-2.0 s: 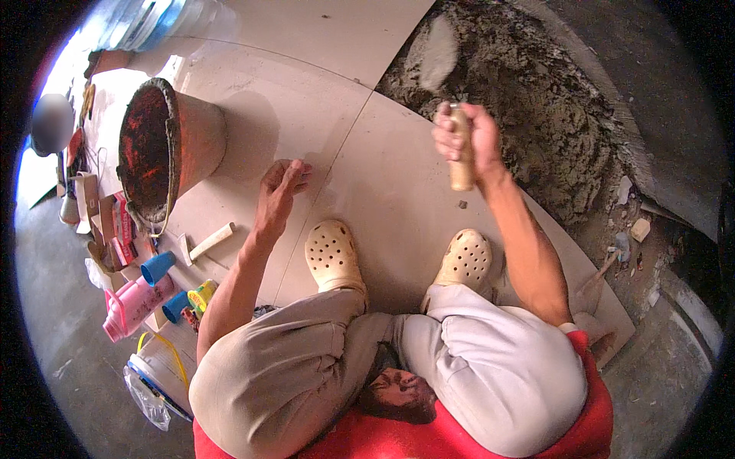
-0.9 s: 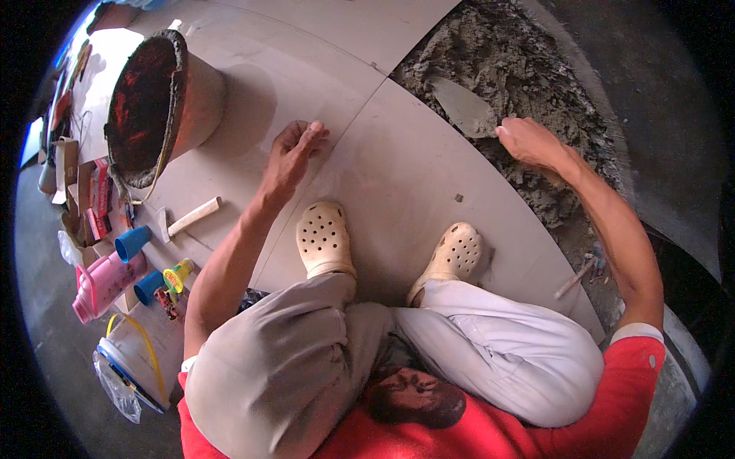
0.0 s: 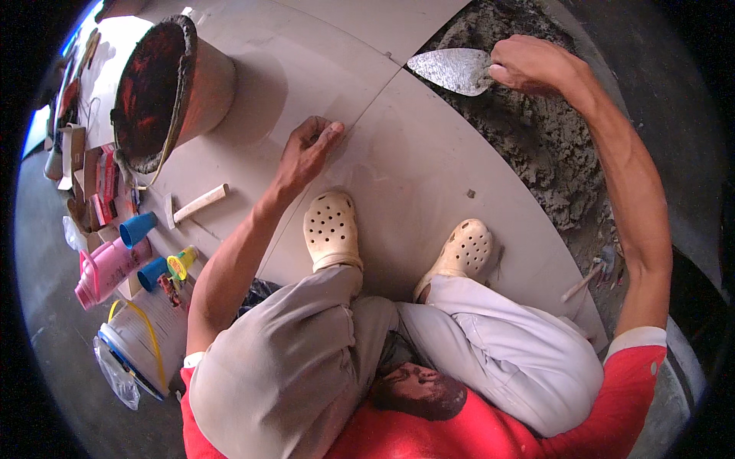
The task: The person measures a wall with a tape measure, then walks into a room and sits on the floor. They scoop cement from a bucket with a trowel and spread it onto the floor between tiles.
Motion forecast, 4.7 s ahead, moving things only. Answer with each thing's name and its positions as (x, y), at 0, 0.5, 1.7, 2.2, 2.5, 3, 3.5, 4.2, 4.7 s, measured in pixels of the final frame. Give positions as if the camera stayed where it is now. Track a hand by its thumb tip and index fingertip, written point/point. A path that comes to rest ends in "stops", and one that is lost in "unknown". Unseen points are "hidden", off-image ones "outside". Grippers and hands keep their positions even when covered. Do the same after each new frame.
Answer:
metal trowel with wooden handle: (474, 75) (476, 75) (529, 46) (531, 56) (519, 83) (532, 61) (526, 51) (530, 41) (511, 27)
left hand: (340, 127)/(337, 135) (336, 127)/(333, 135) (329, 126)/(325, 140) (338, 123)/(335, 135) (345, 119)/(339, 134) (346, 117)/(340, 133) (348, 117)/(342, 132) (332, 123)/(328, 136) (321, 125)/(320, 137)
right hand: (496, 70)/(513, 67) (499, 70)/(516, 67) (543, 48)/(556, 50) (544, 68)/(554, 71) (539, 94)/(550, 94) (545, 74)/(553, 72) (536, 58)/(547, 64) (542, 45)/(550, 60) (519, 23)/(529, 37)

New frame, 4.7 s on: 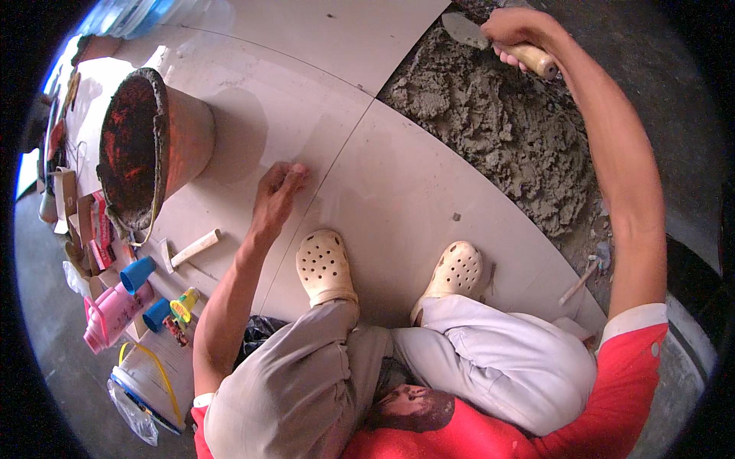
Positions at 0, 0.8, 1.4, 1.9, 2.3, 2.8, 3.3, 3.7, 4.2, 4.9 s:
metal trowel with wooden handle: (482, 40) (485, 130) (458, 144) (445, 139) (458, 112) (475, 137) (469, 118) (458, 101) (451, 90) (493, 115)
left hand: (300, 167)/(301, 177) (320, 168)/(321, 177) (323, 165)/(322, 175) (330, 159)/(328, 170) (328, 162)/(326, 167) stops
right hand: (490, 35)/(502, 49) (498, 139)/(513, 153) (468, 143)/(469, 163) (456, 138)/(466, 153) (481, 116)/(501, 127) (489, 131)/(502, 149) (494, 120)/(505, 118) (482, 99)/(497, 96) (478, 84)/(491, 83) (511, 121)/(532, 130)

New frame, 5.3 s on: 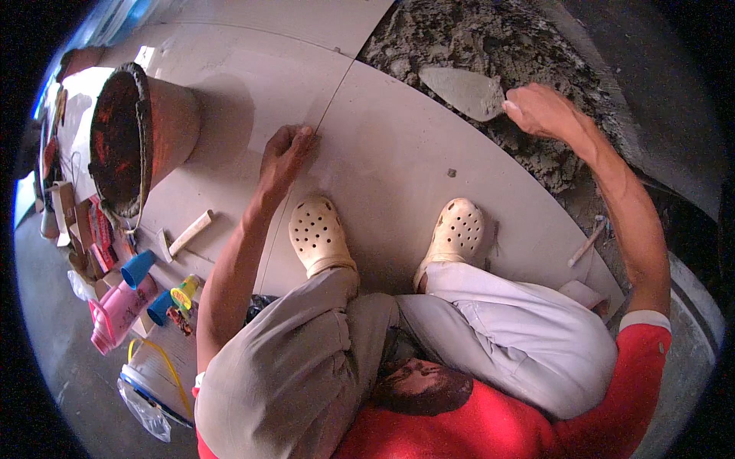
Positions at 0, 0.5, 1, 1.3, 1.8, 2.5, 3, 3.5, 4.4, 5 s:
metal trowel with wooden handle: (487, 101) (524, 113) (594, 163) (581, 193) (564, 160) (511, 85) (517, 69) (525, 73) (488, 16) (546, 76)
left hand: (311, 129)/(311, 135) (304, 121)/(294, 121) (333, 120)/(333, 99) (405, 96)/(401, 77) (413, 98)/(395, 72) (414, 98)/(395, 72) (417, 102)/(397, 73) unknown
right hand: (510, 112)/(519, 114) (540, 118)/(554, 121) (594, 174)/(597, 182) (578, 200)/(576, 206) (557, 162)/(556, 166) (535, 106)/(513, 113) (534, 77)/(535, 93) (540, 83)/(550, 87) (511, 24)/(521, 26) (560, 80)/(573, 87)

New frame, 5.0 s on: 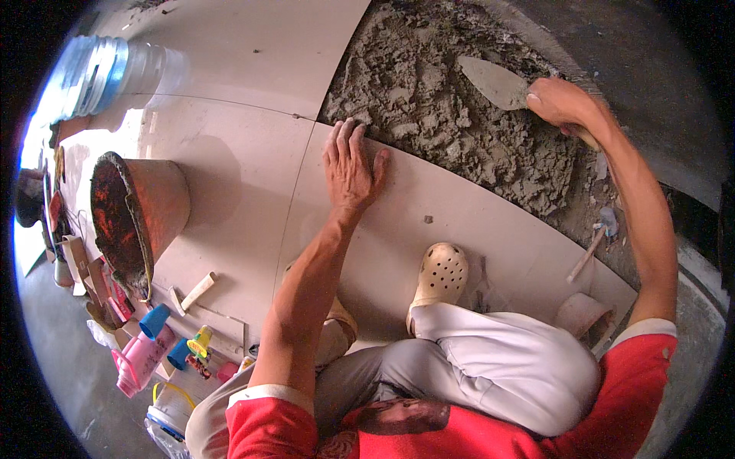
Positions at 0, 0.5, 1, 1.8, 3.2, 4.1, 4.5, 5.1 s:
metal trowel with wooden handle: (518, 95) (532, 91) (507, 98) (516, 95) (440, 79) (443, 132) (504, 120) (526, 181)
left hand: (385, 152)/(361, 125) (385, 151)/(360, 126) (382, 151)/(358, 125) (381, 150)/(359, 125) (383, 150)/(360, 124) (359, 150)/(341, 122) stops
right hand: (534, 98)/(549, 102) (541, 99)/(552, 103) (525, 114)/(530, 112) (527, 106)/(536, 108) (466, 82)/(479, 79) (469, 142)/(473, 143) (524, 130)/(540, 134) (540, 185)/(549, 198)

